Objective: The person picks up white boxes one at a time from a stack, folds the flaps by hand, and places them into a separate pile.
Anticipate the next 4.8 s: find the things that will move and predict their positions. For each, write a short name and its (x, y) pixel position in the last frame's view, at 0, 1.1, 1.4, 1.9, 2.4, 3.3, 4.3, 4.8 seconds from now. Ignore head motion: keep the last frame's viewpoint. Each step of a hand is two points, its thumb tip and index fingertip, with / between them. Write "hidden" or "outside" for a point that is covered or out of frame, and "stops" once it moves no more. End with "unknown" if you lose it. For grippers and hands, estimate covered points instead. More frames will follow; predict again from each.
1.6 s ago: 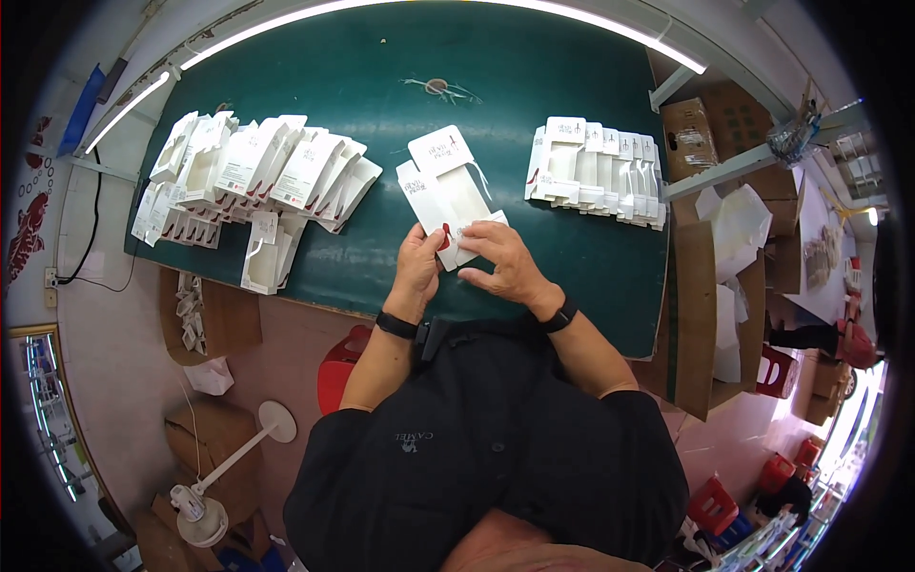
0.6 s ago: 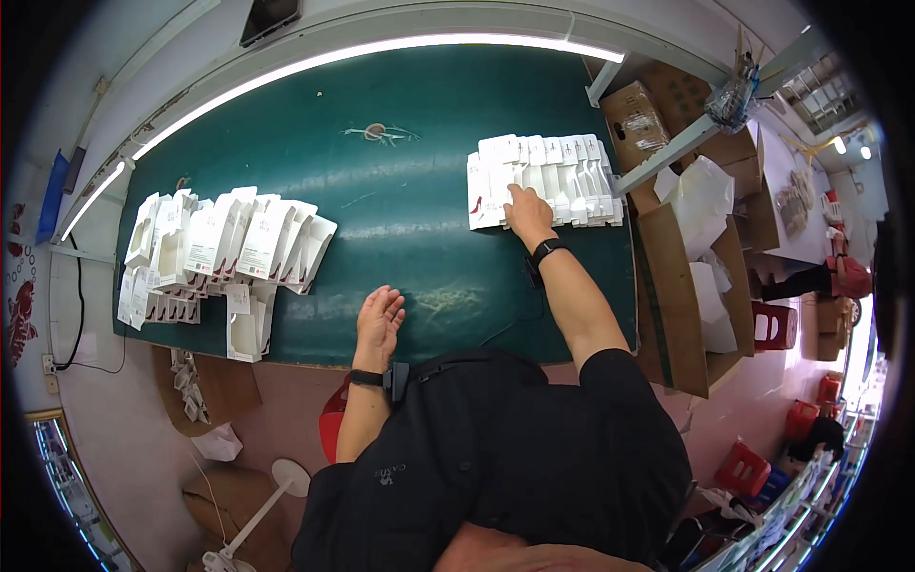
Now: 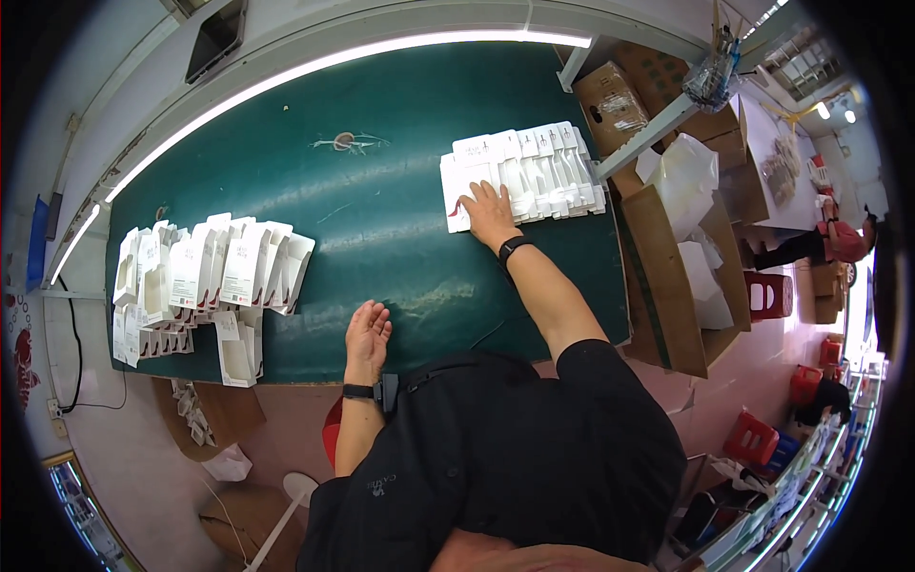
white window box: (234, 347) (229, 350) (236, 340) (237, 342) (260, 363) (381, 282) (378, 274) (373, 278)
left hand: (367, 306)/(371, 302) (254, 355)/(234, 357) (256, 359)/(222, 358) (258, 368)/(223, 359) (266, 413)/(271, 362) (357, 304)/(373, 290) (361, 289)/(375, 278) (360, 290)/(370, 284)
right hand: (477, 213)/(463, 198) (485, 224)/(474, 212) (464, 251)/(457, 240) (443, 284)/(437, 275) (365, 334)/(358, 311) (404, 314)/(399, 262) (407, 293)/(405, 254) (415, 283)/(406, 267)

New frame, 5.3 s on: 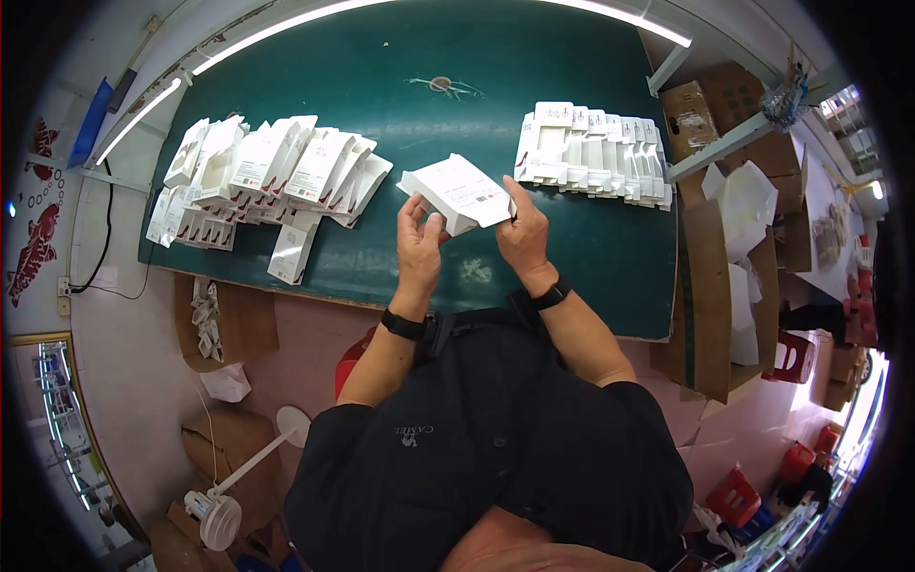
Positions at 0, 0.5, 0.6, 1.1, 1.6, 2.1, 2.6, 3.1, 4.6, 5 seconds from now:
white window box: (457, 193) (456, 202) (451, 205) (461, 202) (456, 201) (446, 196) (452, 200) (440, 208) (634, 168) (641, 160)
left hand: (431, 214)/(412, 197) (455, 223)/(433, 199) (446, 218)/(425, 197) (431, 217)/(431, 205) (428, 208)/(439, 198) (434, 217)/(430, 205) (435, 214)/(430, 206) (440, 220)/(445, 208) (437, 247)/(444, 243) (441, 257)/(448, 254)
right hand: (504, 202)/(507, 181) (485, 216)/(485, 198) (477, 221)/(476, 205) (489, 212)/(487, 199) (489, 215)/(488, 191) (475, 234)/(469, 208) (483, 237)/(474, 218) (488, 240)/(470, 222) (640, 202)/(641, 199) (648, 195)/(649, 190)

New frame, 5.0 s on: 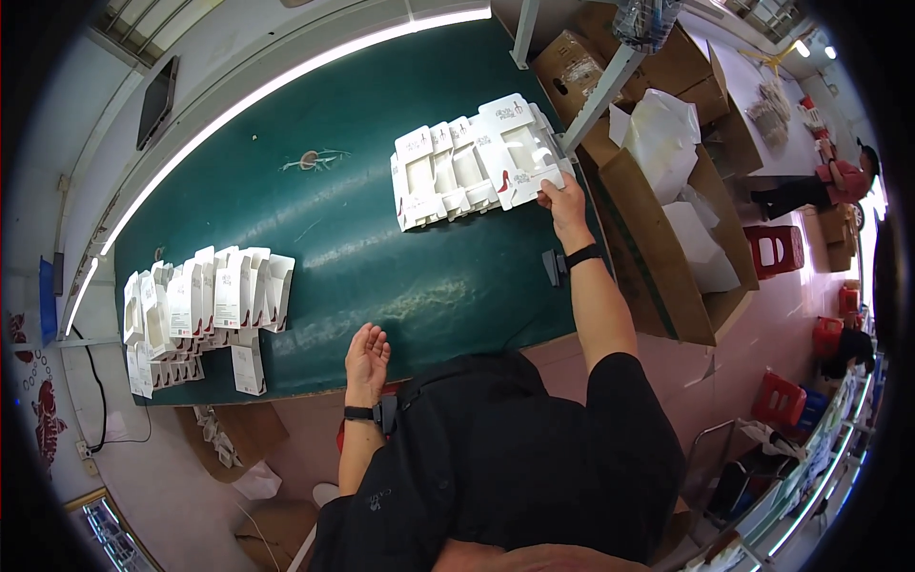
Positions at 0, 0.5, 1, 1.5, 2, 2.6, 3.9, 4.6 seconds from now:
white window box: (518, 152) (507, 143) (418, 173) (403, 182) (395, 184) stops
white window box: (247, 362) (247, 362) (247, 362) (247, 362) (247, 361) (264, 365) (323, 295) (329, 294)
left hand: (363, 331)/(369, 325) (363, 336)/(370, 330) (353, 346)/(359, 338) (336, 352)/(341, 345) (263, 369)/(247, 371) (278, 384)/(249, 375) (302, 328)/(318, 303) (312, 319)/(329, 299)
right hand: (542, 182)/(542, 176) (528, 173)/(528, 166) (434, 194)/(435, 198) (425, 208)/(434, 222) (449, 237)/(454, 248) (425, 269)/(428, 276) (361, 331)/(348, 288) (346, 328)/(341, 281)

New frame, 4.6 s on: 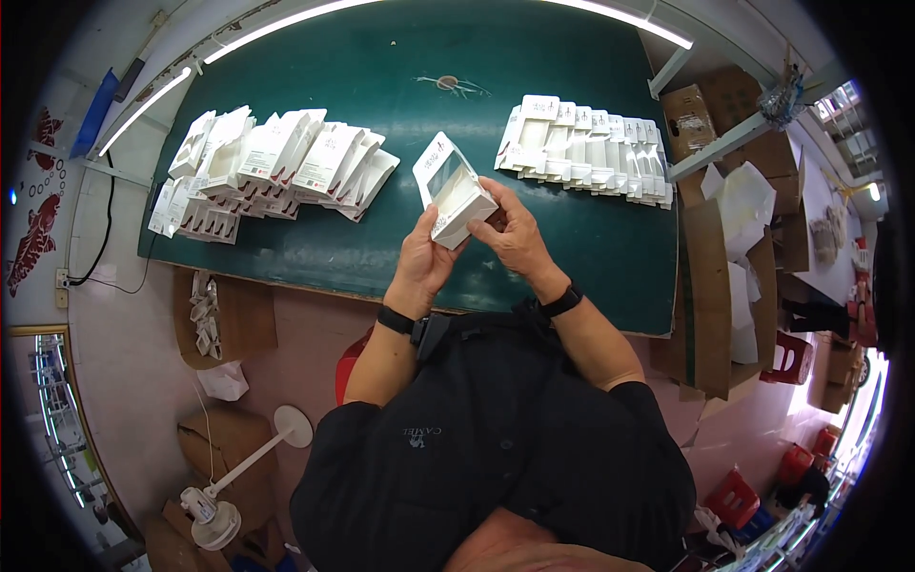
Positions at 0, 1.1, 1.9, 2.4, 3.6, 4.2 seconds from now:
white window box: (455, 192) (447, 198) (398, 146) (397, 176) (410, 171) (404, 185)
left hand: (427, 206)/(449, 198) (430, 204)/(446, 190) (378, 176)/(407, 152) (376, 195)/(398, 174) (390, 191)/(414, 172) (396, 200)/(407, 183)
right hand: (469, 226)/(480, 182) (471, 227)/(472, 184) (430, 181)/(437, 132) (430, 189)/(429, 149) (429, 218)/(433, 185) (442, 227)/(433, 207)

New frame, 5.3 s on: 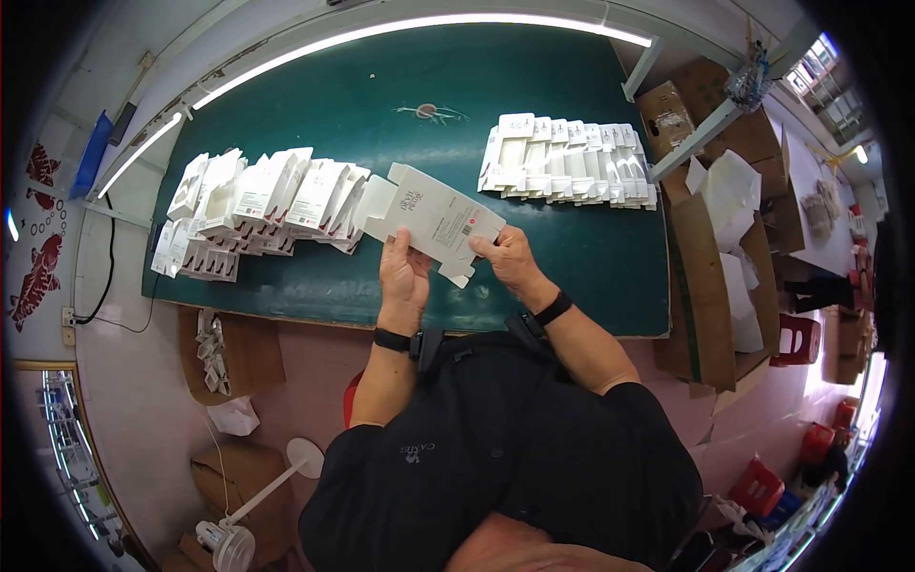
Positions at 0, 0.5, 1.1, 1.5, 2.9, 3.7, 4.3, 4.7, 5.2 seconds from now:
white window box: (433, 219) (440, 211) (423, 214) (444, 217) (493, 154) stops
white window box: (315, 194) (315, 194) (315, 194) (315, 194) (315, 194) (349, 201) (405, 209) (414, 216) (421, 214)
left hand: (399, 231)/(405, 218) (429, 227)/(432, 213) (430, 236)/(428, 218) (430, 244)/(431, 234) (312, 227)/(308, 237) (343, 236)/(336, 233) (398, 226)/(412, 215) (398, 228)/(419, 213) (407, 232)/(433, 221)
right hand: (474, 237)/(465, 231) (478, 237)/(472, 224) (482, 244)/(469, 220) (488, 221)/(482, 207) (503, 203)/(507, 184) (461, 237)/(467, 222) (438, 233)/(439, 205) (432, 245)/(437, 201) (433, 250)/(448, 201)

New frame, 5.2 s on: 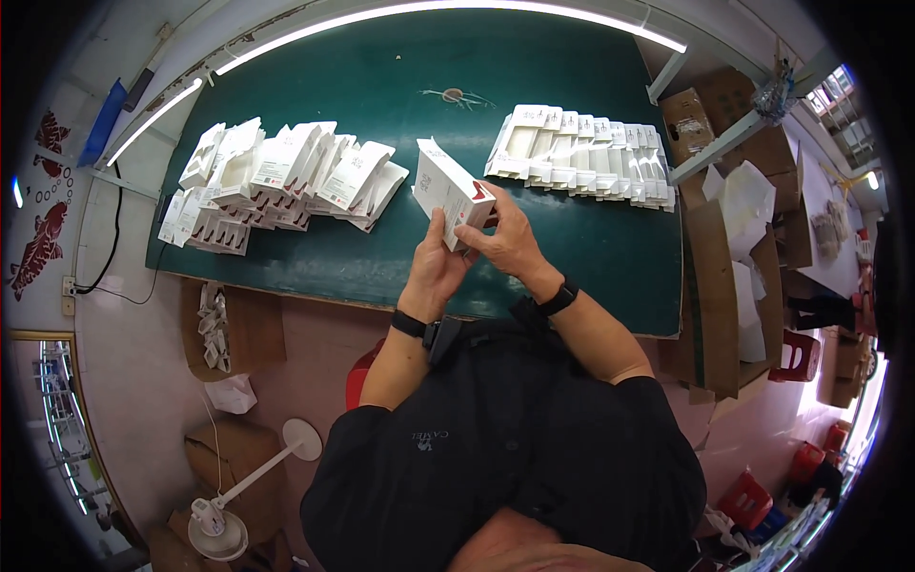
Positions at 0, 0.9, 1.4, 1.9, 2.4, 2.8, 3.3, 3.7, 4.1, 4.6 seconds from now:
white window box: (452, 193) (443, 197) (453, 206) (443, 200) (440, 204) (449, 200) (462, 207) (469, 213) (474, 207) (523, 207)
left hand: (433, 211)/(459, 203) (425, 211)/(447, 203) (442, 214)/(457, 209) (432, 210)/(449, 199) (428, 211)/(446, 202) (428, 214)/(437, 207) (426, 217)/(430, 208) (461, 226)/(461, 212) (465, 234)/(462, 216) (467, 243)/(470, 238)
right hand: (461, 230)/(478, 183) (471, 220)/(473, 189) (488, 204)/(493, 183) (460, 238)/(461, 209) (469, 229)/(462, 219) (482, 231)/(470, 225) (490, 232)/(481, 224) (501, 244)/(489, 227) (522, 237)/(525, 209) (556, 232)/(555, 218)

